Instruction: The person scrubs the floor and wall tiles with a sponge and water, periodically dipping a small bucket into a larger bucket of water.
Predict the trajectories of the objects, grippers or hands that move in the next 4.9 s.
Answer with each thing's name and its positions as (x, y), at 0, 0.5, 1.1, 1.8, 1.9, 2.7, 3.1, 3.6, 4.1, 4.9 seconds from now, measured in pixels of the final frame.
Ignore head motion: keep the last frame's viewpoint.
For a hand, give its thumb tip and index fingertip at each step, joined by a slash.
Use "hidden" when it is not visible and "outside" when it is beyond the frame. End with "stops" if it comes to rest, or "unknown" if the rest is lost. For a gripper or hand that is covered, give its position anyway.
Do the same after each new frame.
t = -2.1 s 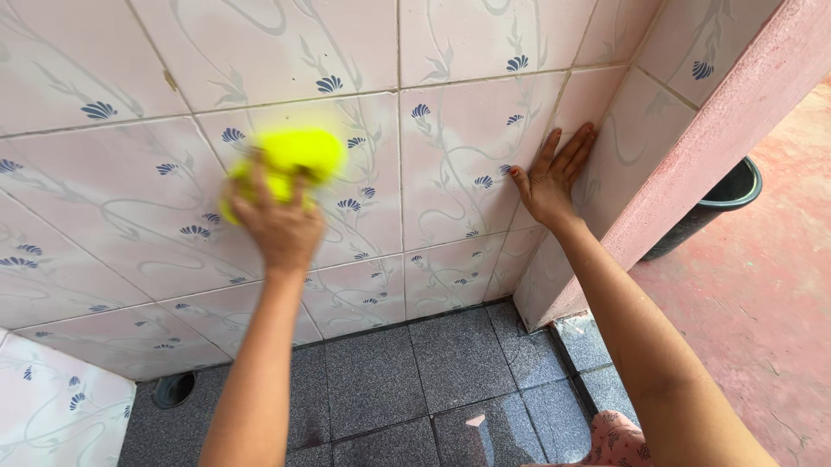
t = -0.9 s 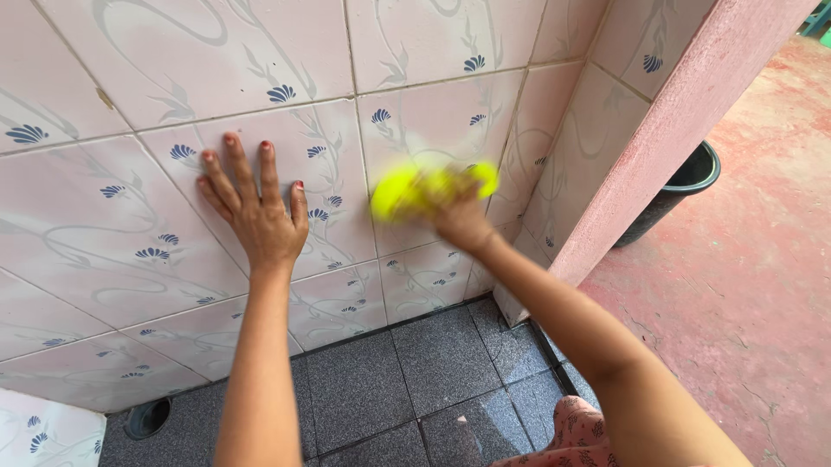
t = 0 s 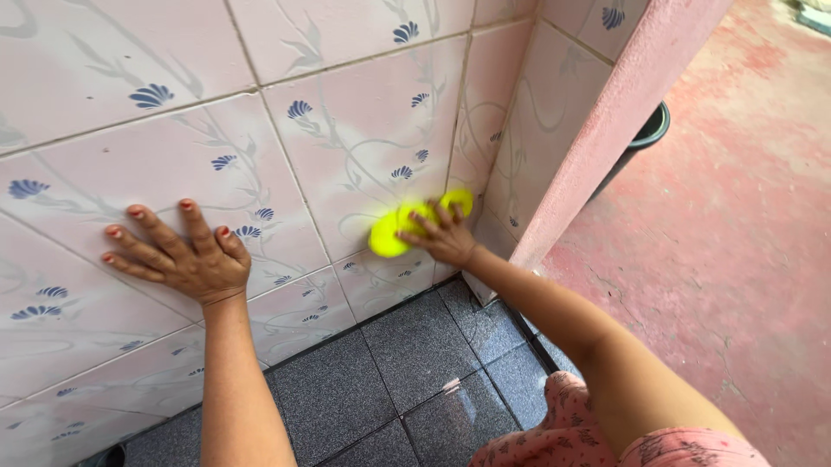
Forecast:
neon yellow mesh sponge: (418, 222) (483, 162) (335, 292) (386, 245) (400, 213) (484, 257) (511, 136) (336, 235) (423, 136) (369, 205)
left hand: (215, 232)/(183, 201) (220, 234)/(190, 200) (215, 235)/(183, 203) (206, 237)/(175, 201) (206, 235)/(174, 200) (198, 239)/(165, 204) (187, 239)/(151, 206) (191, 240)/(157, 211) stops
right hand: (422, 227)/(401, 222) (464, 179)/(499, 163) (345, 307)/(343, 286) (363, 269)/(397, 245) (378, 239)/(408, 209) (473, 281)/(473, 267) (493, 166)/(468, 127) (324, 260)/(288, 253) (401, 165)/(408, 137) (349, 213)/(327, 213)

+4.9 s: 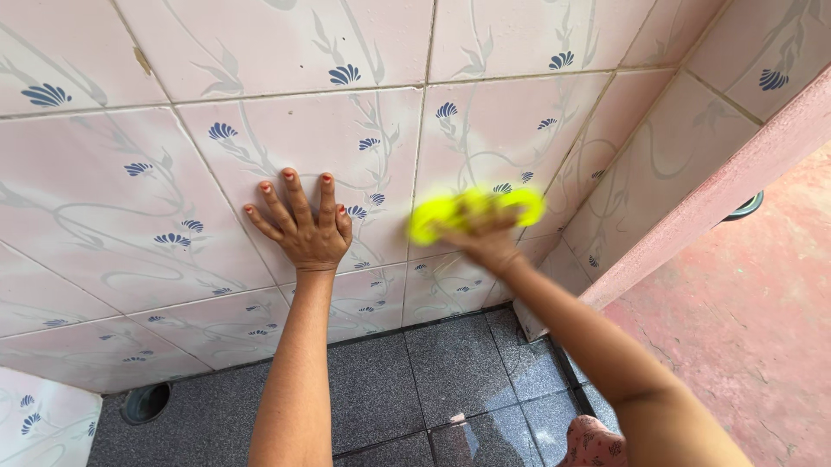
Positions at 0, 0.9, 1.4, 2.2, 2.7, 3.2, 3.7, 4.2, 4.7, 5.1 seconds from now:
neon yellow mesh sponge: (475, 214) (463, 193) (474, 239) (477, 225) (571, 181) (587, 160) (610, 127) (472, 142) (415, 135) (280, 228)
left hand: (338, 206)/(327, 176) (336, 210)/(326, 179) (334, 207)/(324, 176) (335, 208)/(323, 177) (336, 208)/(322, 175) (334, 209)/(320, 175) (335, 209)/(324, 178) (329, 208)/(320, 178) (322, 211)/(310, 183) (117, 233)/(50, 231)
right hand: (453, 217)/(438, 212) (454, 205)/(425, 201) (470, 249)/(434, 257) (472, 230)/(448, 224) (554, 180)/(600, 178) (565, 164)/(610, 161) (586, 132)/(636, 129) (449, 159)/(463, 129) (403, 155)/(403, 117) (275, 244)/(211, 241)

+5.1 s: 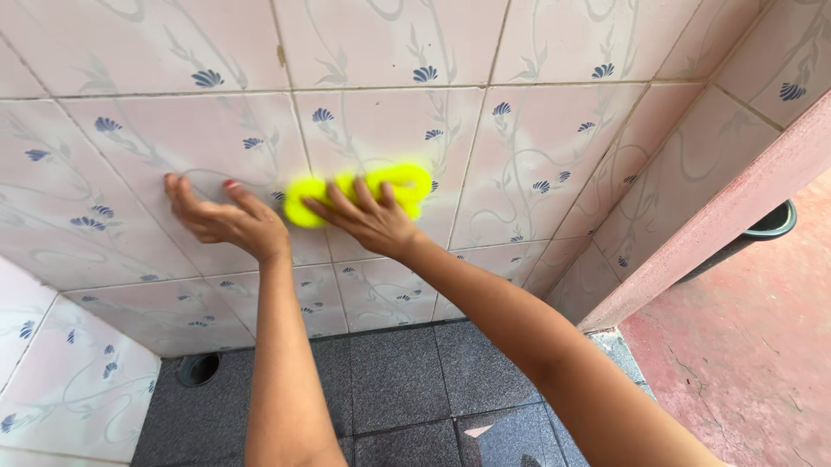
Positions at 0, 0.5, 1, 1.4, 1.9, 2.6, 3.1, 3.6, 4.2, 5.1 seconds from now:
neon yellow mesh sponge: (361, 195) (453, 111) (380, 197) (458, 260) (369, 271) (552, 168) (559, 144) (513, 208) (539, 213) (458, 176)
left hand: (239, 186)/(192, 180) (287, 187)/(257, 156) (292, 184)/(261, 156) (289, 183)/(262, 152) (282, 182)/(255, 149) (295, 181)/(255, 158) (337, 156)/(336, 141) (295, 129)/(313, 122) (266, 137)/(301, 178) (477, 190)/(437, 135)
right hand: (353, 210)/(310, 198) (425, 134)/(410, 108) (368, 213)/(337, 203) (447, 278)/(420, 284) (365, 289)/(336, 291) (533, 184)/(559, 159) (541, 170)/(545, 141) (504, 223)/(478, 216) (523, 223)/(524, 204) (497, 178)/(457, 151)

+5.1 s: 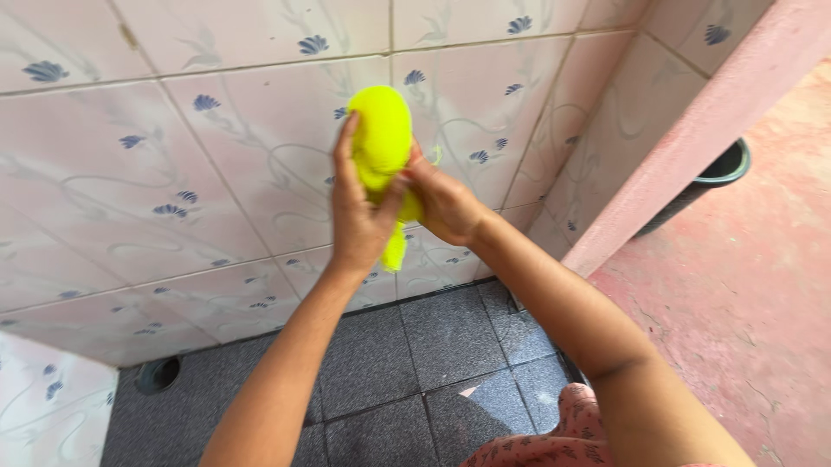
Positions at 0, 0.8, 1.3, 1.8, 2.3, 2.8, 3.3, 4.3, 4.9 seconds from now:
neon yellow mesh sponge: (383, 158) (226, 157) (303, 176) (119, 218) (364, 207) (64, 240) (231, 203) (85, 214) (151, 149)
left hand: (403, 172)/(351, 115) (237, 177)/(220, 134) (319, 181)/(324, 158) (93, 172)/(83, 182) (376, 204)/(388, 184) (68, 222)/outside (262, 206)/(244, 189) (150, 208)/(83, 202) (186, 154)/(156, 122)
right hand: (423, 157)/(385, 128) (616, 71)/(560, 8) (449, 123)/(475, 75) (460, 120)/(493, 74) (460, 117)/(488, 73) (458, 122)/(483, 78) (458, 112)/(481, 67) (459, 108)/(479, 64) (462, 115)/(481, 70)

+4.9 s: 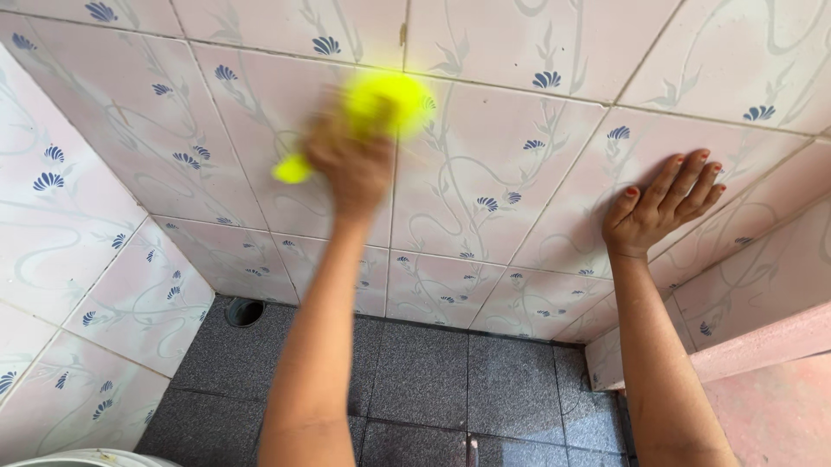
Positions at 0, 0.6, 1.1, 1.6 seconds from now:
neon yellow mesh sponge: (364, 119) (141, 175) (267, 269) (409, 276)
left hand: (384, 133)/(381, 100) (133, 160)/(98, 165) (261, 260)/(245, 275) (412, 282)/(440, 282)

